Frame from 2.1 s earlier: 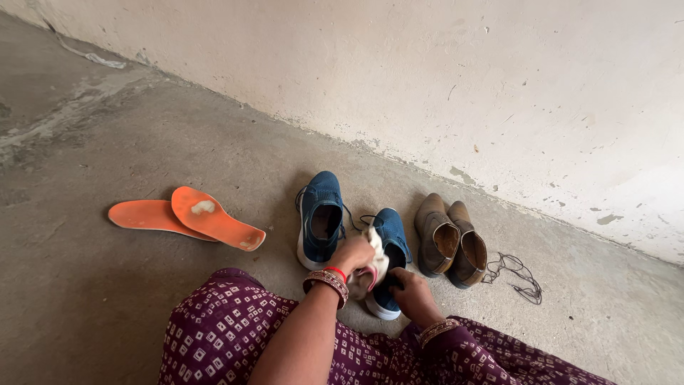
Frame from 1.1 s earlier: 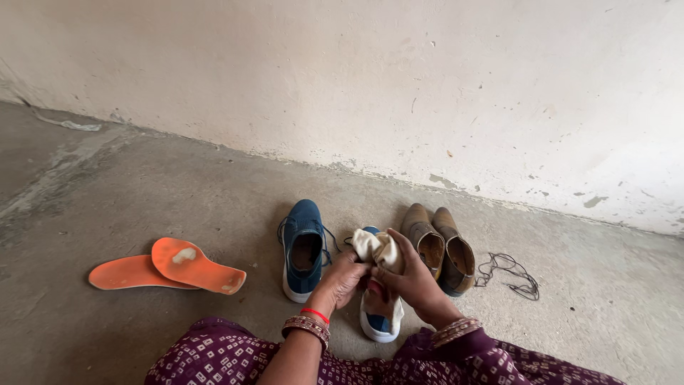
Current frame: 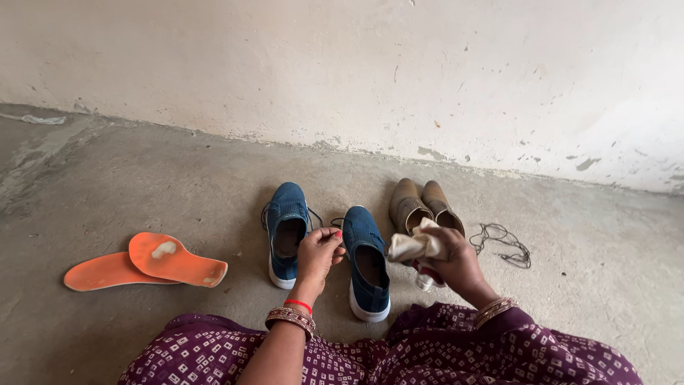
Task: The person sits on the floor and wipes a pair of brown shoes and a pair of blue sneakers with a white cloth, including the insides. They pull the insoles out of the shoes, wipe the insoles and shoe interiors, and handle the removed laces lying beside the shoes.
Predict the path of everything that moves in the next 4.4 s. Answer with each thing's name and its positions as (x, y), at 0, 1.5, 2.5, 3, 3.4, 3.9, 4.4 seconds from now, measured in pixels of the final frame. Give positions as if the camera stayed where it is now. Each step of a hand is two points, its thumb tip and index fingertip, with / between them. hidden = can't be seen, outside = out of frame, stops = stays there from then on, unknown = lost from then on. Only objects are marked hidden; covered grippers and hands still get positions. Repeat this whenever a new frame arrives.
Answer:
white cloth: (421, 250) (434, 279) stops
orange insole with a white worn patch: (176, 262) (176, 262) (172, 268) (194, 263) (216, 246) (224, 259) (224, 259)
plain orange insole: (115, 272) (115, 272) (115, 272) (115, 272) (115, 272) (120, 275) (133, 257)
left hand: (340, 234)/(341, 233) (329, 233)/(325, 232) (214, 229)/(202, 227) (224, 218)/(213, 217) (229, 217)/(218, 217) (235, 214)/(226, 215) (218, 213)/(212, 212)
right hand: (420, 262)/(419, 232) (336, 278)/(329, 246) (221, 290)/(208, 270) (214, 287)/(202, 269) (219, 283)/(211, 265) (195, 280)/(184, 263) (208, 268)/(200, 249)

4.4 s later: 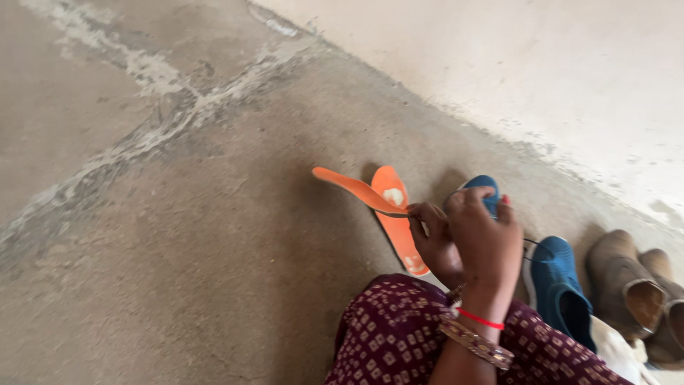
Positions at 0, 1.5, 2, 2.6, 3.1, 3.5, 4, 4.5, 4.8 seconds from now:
plain orange insole: (361, 190) outside outside outside outside outside outside (636, 378) (628, 369)
left hand: (504, 196)/(488, 190) (677, 361)/outside outside/(653, 363) outside/(628, 346) outside/(624, 376) outside/(610, 378) outside/(610, 339) (622, 368)/(605, 331) (611, 356)/(595, 325)
right hand: (416, 232)/(418, 211) outside outside/(683, 357) outside/(657, 368) outside outside outside/(629, 372) (620, 376)/(617, 357) (616, 365)/(616, 354)

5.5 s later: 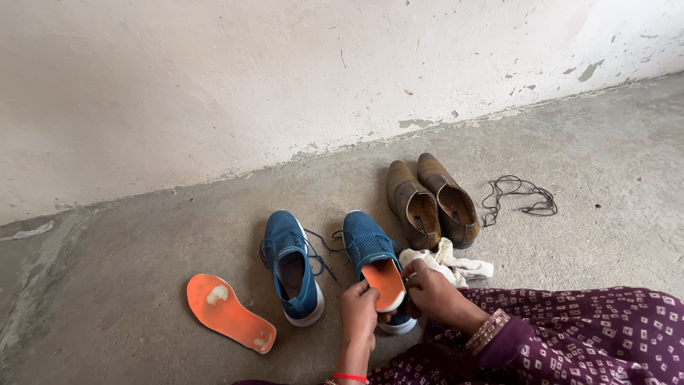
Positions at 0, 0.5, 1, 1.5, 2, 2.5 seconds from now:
left hand: (375, 290)/(383, 281) (369, 287)/(386, 295) (374, 285)/(381, 278) (400, 291)/(393, 291) (383, 295)/(392, 295) (398, 309)/(402, 308)
right hand: (410, 285)/(405, 274) (408, 286)/(399, 284) (401, 281)/(396, 276) (404, 270)/(399, 266) (400, 294)/(395, 288) (395, 295)/(388, 292)

